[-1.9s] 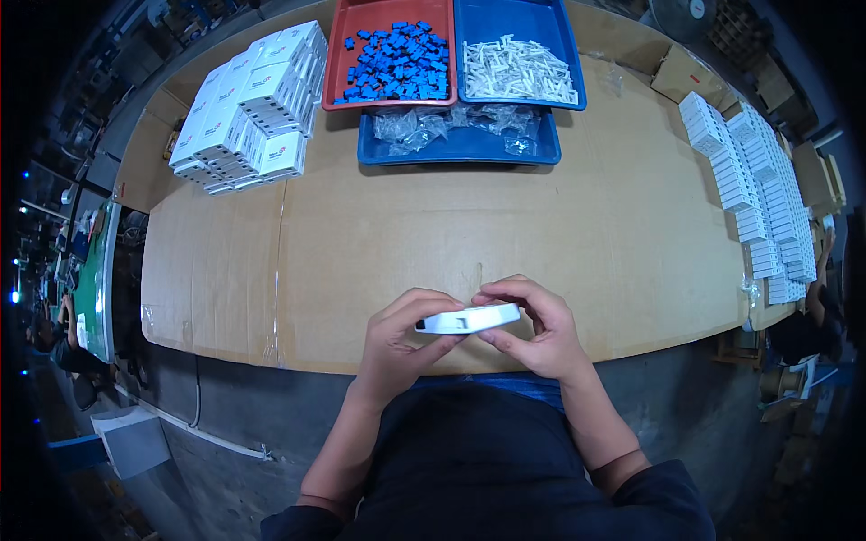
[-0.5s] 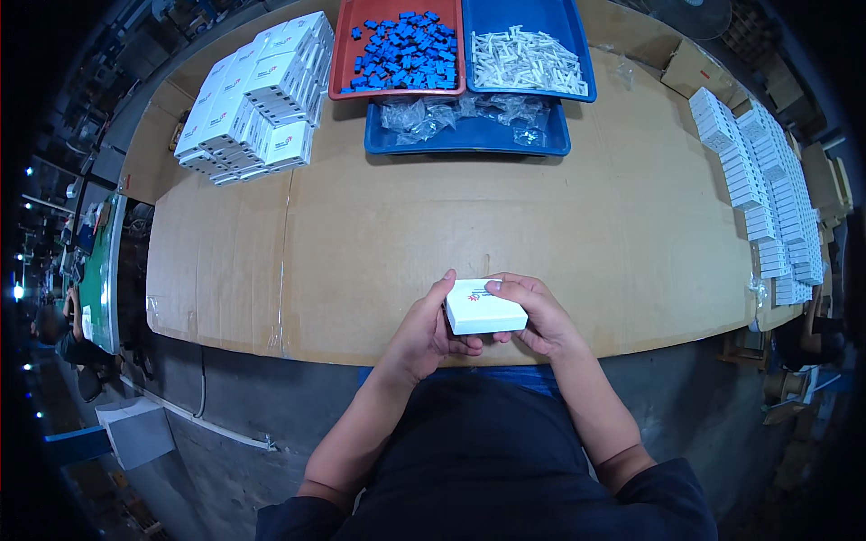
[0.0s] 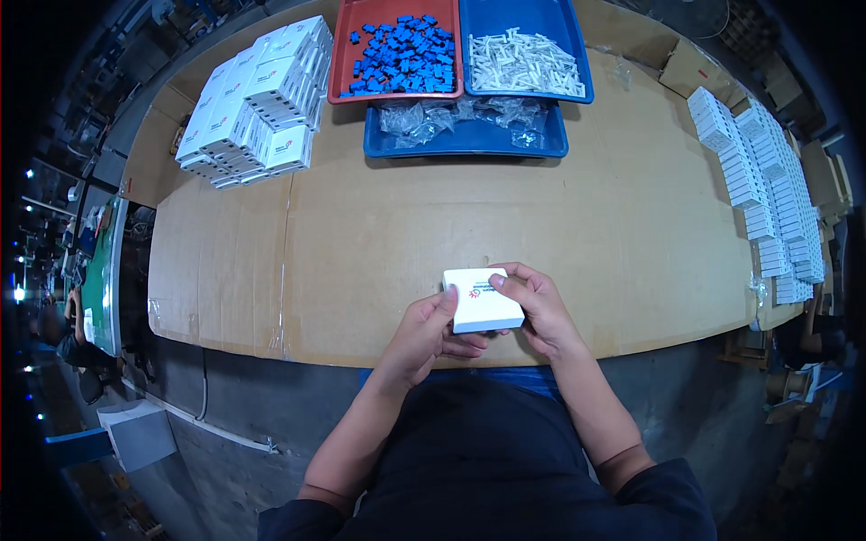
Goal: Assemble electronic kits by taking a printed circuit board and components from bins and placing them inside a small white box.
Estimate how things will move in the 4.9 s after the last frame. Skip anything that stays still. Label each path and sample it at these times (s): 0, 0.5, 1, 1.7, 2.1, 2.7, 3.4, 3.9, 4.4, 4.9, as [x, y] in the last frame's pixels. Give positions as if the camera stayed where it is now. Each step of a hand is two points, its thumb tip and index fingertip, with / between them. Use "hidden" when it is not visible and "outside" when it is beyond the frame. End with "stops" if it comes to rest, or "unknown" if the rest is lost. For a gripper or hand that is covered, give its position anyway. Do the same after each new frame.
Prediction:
small white plastic box with logo: [483, 299] [478, 299] [496, 284] [592, 240] [710, 211] [779, 199] [776, 183] [776, 187] hidden hidden
left hand: [456, 291]/[477, 304] [473, 306]/[470, 274] [495, 310]/[471, 275] [492, 299]/[500, 299] [572, 335]/[579, 320] [575, 360]/[590, 316] [565, 367]/[584, 319] [571, 363]/[584, 320] [592, 342]/[594, 307] [576, 306]/[575, 292]
right hand: [496, 277]/[487, 270] [502, 278]/[464, 278] [489, 317]/[508, 245] [607, 243]/[591, 217] [728, 222]/[718, 212] [779, 197]/[786, 209] [766, 173]/[778, 184] [767, 180]/[776, 187] [747, 198]/[751, 189] [579, 275]/[577, 266]

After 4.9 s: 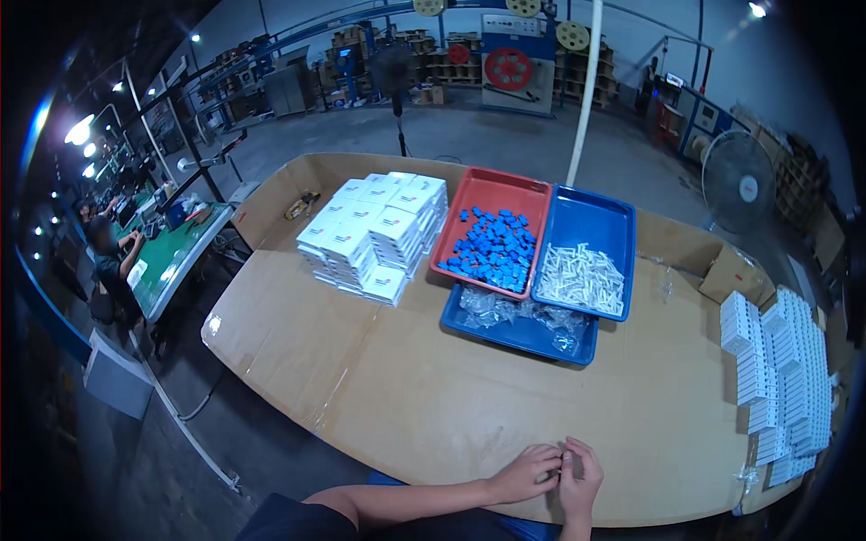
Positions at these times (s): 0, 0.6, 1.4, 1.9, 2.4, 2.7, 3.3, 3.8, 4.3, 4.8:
small white plastic box with logo: [401, 179] [401, 179] [406, 177] [408, 173] [391, 155] [458, 240] [539, 444] [486, 474] [490, 459] [490, 459]
left hand: [559, 478]/[562, 467] [342, 355]/[339, 345] [344, 371]/[335, 355] [345, 369]/[336, 353] [343, 367]/[334, 354] [338, 358]/[331, 347] [451, 395]/[462, 394] [481, 441]/[514, 450] [485, 443]/[510, 448] [483, 444]/[504, 449]
right hand: [568, 454]/[569, 447] [553, 359]/[555, 348] [409, 178]/[417, 171] [411, 177]/[421, 167] [409, 161]/[405, 145] [493, 260]/[487, 236] [563, 450]/[560, 422] [466, 499]/[494, 452] [471, 484]/[496, 434] [480, 486]/[496, 438]

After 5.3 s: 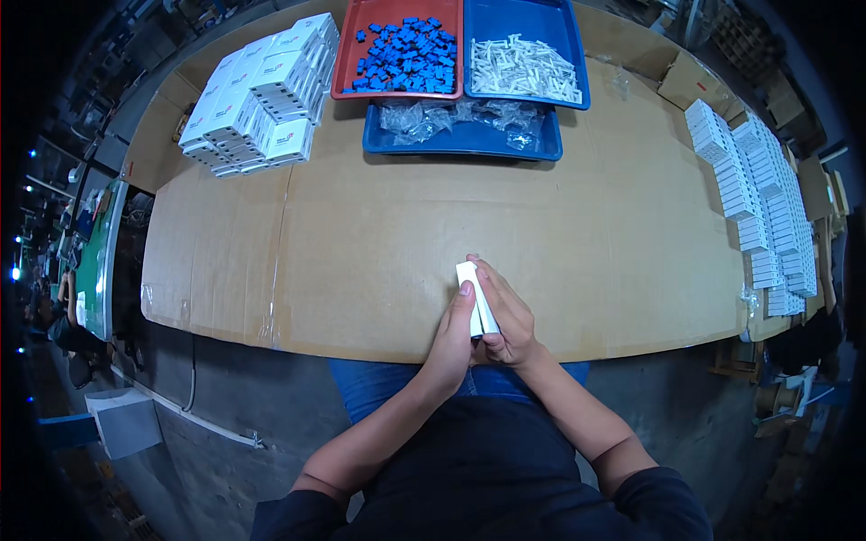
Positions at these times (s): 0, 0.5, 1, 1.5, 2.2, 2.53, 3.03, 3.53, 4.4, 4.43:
small white plastic box with logo: [476, 300] [450, 284] [452, 291] [447, 288] [451, 297] [454, 310] [453, 290] [478, 315] stops
left hand: [460, 284]/[485, 281] [451, 279]/[434, 240] [452, 289]/[442, 251] [455, 293]/[432, 243] [460, 322]/[438, 255] [445, 337]/[444, 267] [458, 331]/[426, 244] [433, 280]/[492, 276] [447, 288]/[490, 290] [447, 288]/[490, 289]
right hand: [485, 342]/[478, 268] [459, 309]/[457, 271] [462, 313]/[461, 274] [468, 308]/[459, 275] [454, 317]/[462, 272] [462, 323]/[461, 281] [474, 311]/[467, 269] [465, 357]/[467, 282] [471, 366]/[478, 292] [475, 365]/[479, 291]

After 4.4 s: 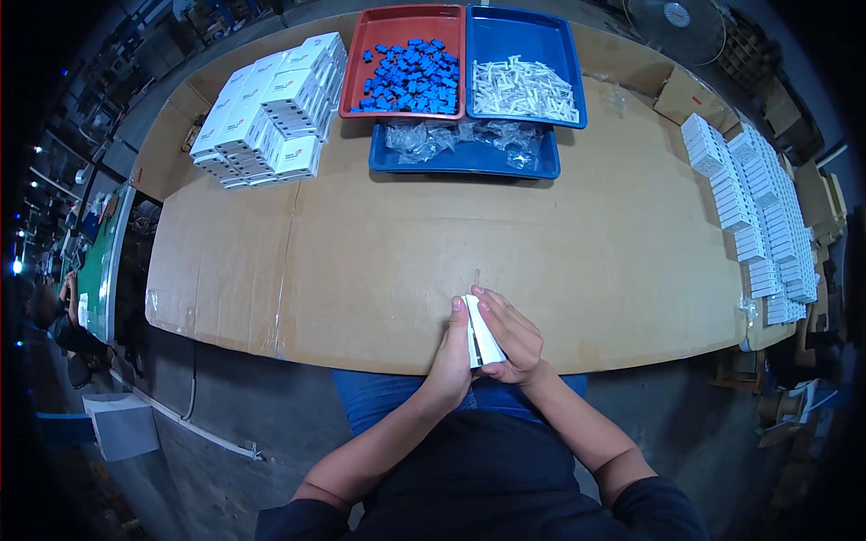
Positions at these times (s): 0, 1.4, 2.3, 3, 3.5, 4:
small white plastic box with logo: [482, 333] [459, 303] [472, 304] [456, 306] [457, 302] [448, 318]
left hand: [448, 301]/[490, 303] [454, 296]/[468, 293] [476, 317]/[450, 257] [438, 314]/[443, 263] [464, 334]/[435, 259] [456, 338]/[437, 278]
right hand: [475, 374]/[479, 303] [476, 329]/[473, 295] [476, 309]/[475, 281] [466, 332]/[467, 287] [479, 306]/[466, 282] [452, 329]/[452, 292]

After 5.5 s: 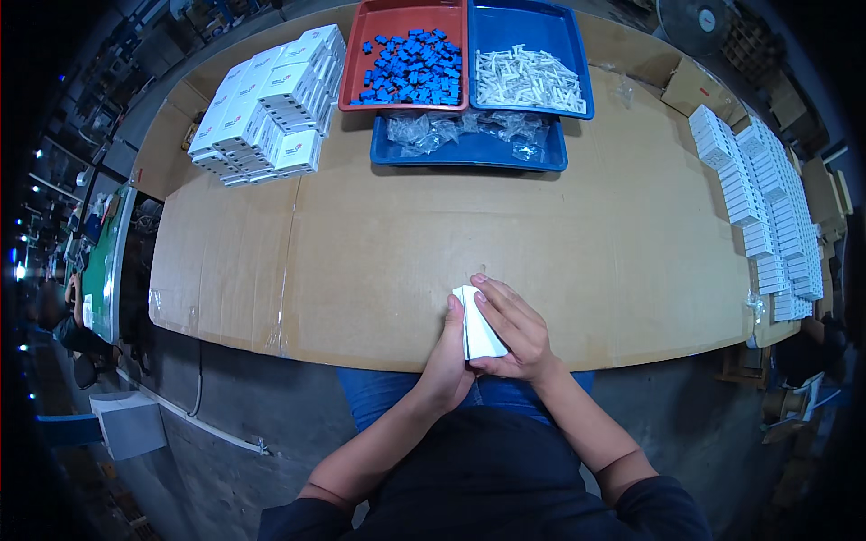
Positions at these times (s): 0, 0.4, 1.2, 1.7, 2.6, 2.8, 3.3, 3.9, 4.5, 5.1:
small white plastic box with logo: [478, 325] [479, 299] [459, 293] [457, 296] [453, 295] [450, 300] [460, 306] [450, 331] [461, 306] [482, 319]
left hand: [447, 296]/[492, 295] [480, 301]/[447, 260] [459, 291]/[464, 276] [455, 297]/[442, 256] [435, 311]/[442, 255] [433, 316]/[440, 258] [476, 342]/[440, 259] [442, 365]/[434, 283] [428, 294]/[462, 266] [448, 292]/[496, 291]
right hand: [465, 362]/[477, 295] [516, 289]/[484, 268] [478, 321]/[475, 290] [483, 304]/[472, 285] [464, 331]/[466, 286] [463, 334]/[464, 288] [470, 311]/[463, 281] [455, 336]/[452, 292] [463, 346]/[474, 277] [473, 364]/[486, 284]

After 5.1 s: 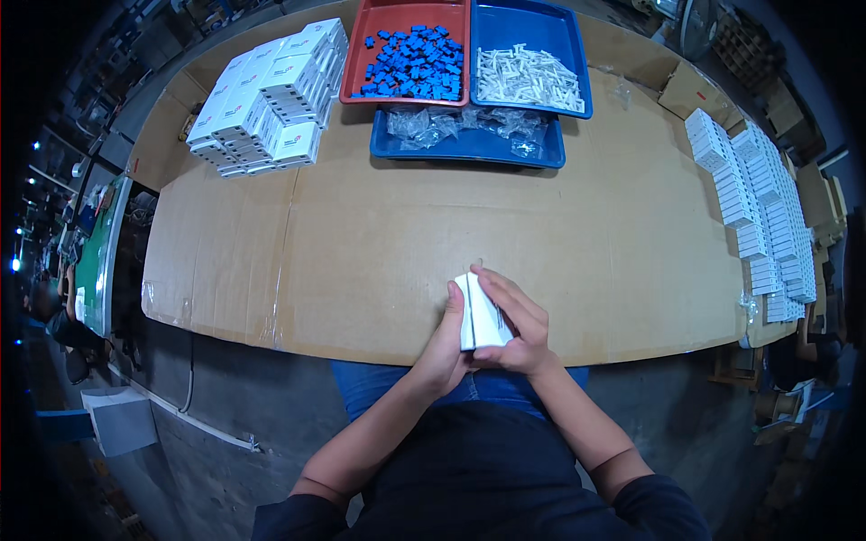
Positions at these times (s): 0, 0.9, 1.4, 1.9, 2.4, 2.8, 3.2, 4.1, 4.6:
small white plastic box with logo: [480, 312] [457, 291] [453, 291] [476, 282] [456, 280] [454, 287] [449, 294] [459, 309] [461, 301]
left hand: [446, 285]/[494, 286] [447, 280]/[460, 274] [444, 277]/[461, 280] [490, 311]/[449, 242] [432, 279]/[442, 234] [436, 304]/[444, 241] [429, 303]/[440, 244] [469, 334]/[449, 268] [462, 341]/[436, 256]
right hand: [471, 357]/[485, 278] [473, 319]/[472, 281] [474, 313]/[469, 287] [500, 279]/[489, 266] [462, 316]/[468, 270] [463, 324]/[466, 282] [463, 324]/[463, 285] [465, 314]/[462, 280] [476, 304]/[461, 276]

